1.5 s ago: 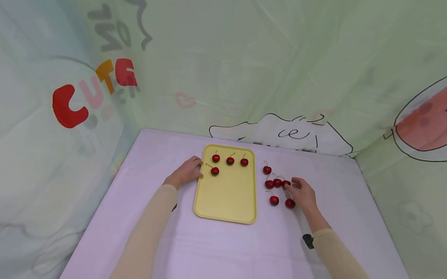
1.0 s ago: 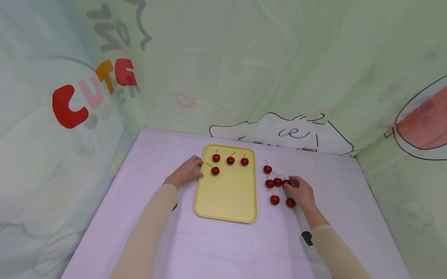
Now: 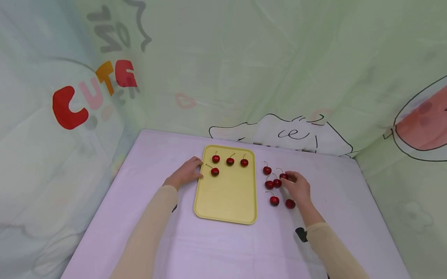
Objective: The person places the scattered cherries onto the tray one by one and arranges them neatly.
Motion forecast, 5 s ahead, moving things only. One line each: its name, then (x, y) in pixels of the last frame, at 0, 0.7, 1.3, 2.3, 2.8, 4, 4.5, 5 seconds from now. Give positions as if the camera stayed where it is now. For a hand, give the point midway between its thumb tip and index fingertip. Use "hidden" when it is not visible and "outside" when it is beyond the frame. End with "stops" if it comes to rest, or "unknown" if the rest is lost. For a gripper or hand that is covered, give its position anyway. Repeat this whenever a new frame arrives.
red cherry: (284, 177) (263, 170) (248, 168) (233, 169) (231, 172) stops
right hand: (294, 175) (273, 168) (257, 166) (243, 168) (240, 170) (240, 170) (245, 169) (255, 170)

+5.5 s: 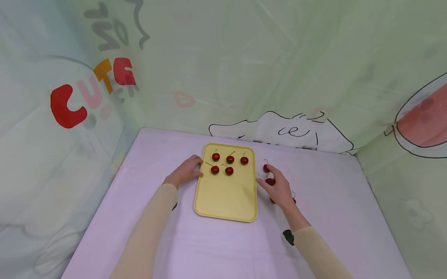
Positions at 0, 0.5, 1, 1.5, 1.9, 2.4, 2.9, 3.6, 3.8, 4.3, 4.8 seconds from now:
red cherry: (293, 201) (293, 201) (293, 201) (293, 201) (291, 200) (292, 197) (286, 183) (267, 172) (261, 170) (248, 172) (242, 174)
right hand: (273, 172) (290, 179) (298, 188) (300, 193) (300, 195) (302, 193) (296, 180) (276, 169) (270, 167) (257, 169) (251, 171)

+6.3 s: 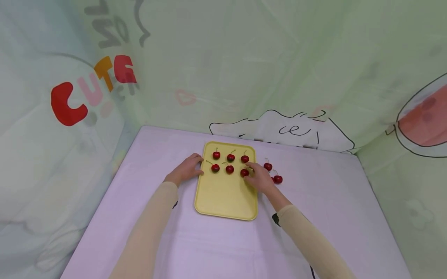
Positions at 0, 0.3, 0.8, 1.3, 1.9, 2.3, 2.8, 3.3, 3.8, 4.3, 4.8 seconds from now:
red cherry: (278, 179) (278, 179) (278, 179) (278, 179) (278, 179) (278, 179) (278, 179) (273, 174) (260, 170) (244, 173) (226, 178)
right hand: (255, 170) (263, 167) (281, 171) (291, 176) (290, 175) (289, 175) (288, 175) (283, 170) (270, 168) (253, 170) (235, 176)

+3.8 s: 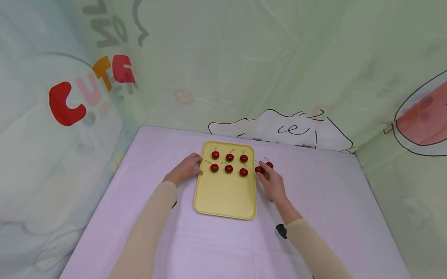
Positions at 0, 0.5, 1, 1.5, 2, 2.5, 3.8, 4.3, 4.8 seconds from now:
red cherry: (259, 170) (243, 172) (225, 178) (217, 183) (214, 184) stops
right hand: (269, 167) (252, 169) (234, 175) (226, 180) (222, 181) (221, 180) (242, 181) (265, 182) (284, 186)

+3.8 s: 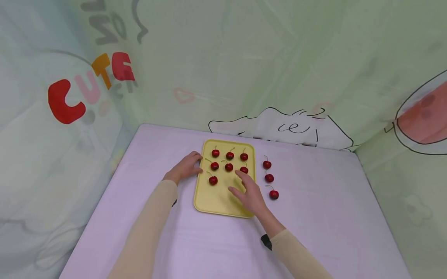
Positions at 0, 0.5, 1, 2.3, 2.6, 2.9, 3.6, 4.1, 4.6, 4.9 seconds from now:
red cherry: (274, 195) (274, 195) (274, 195) (274, 194) (274, 194) (273, 192) (261, 185) (251, 183) (242, 181) (237, 178)
right hand: (242, 179) (266, 181) (285, 184) (283, 191) (283, 192) (282, 190) (270, 183) (260, 181) (251, 179) (246, 177)

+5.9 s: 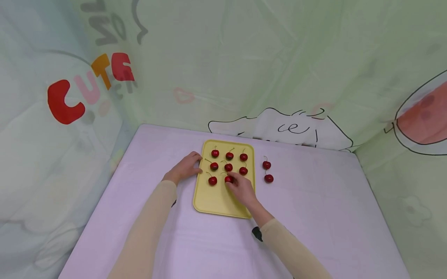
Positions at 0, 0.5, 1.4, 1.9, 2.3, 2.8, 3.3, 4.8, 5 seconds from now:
right hand: (237, 178) (236, 179) (237, 180) (244, 178) (260, 174) (284, 173) (290, 174) (280, 174) unknown

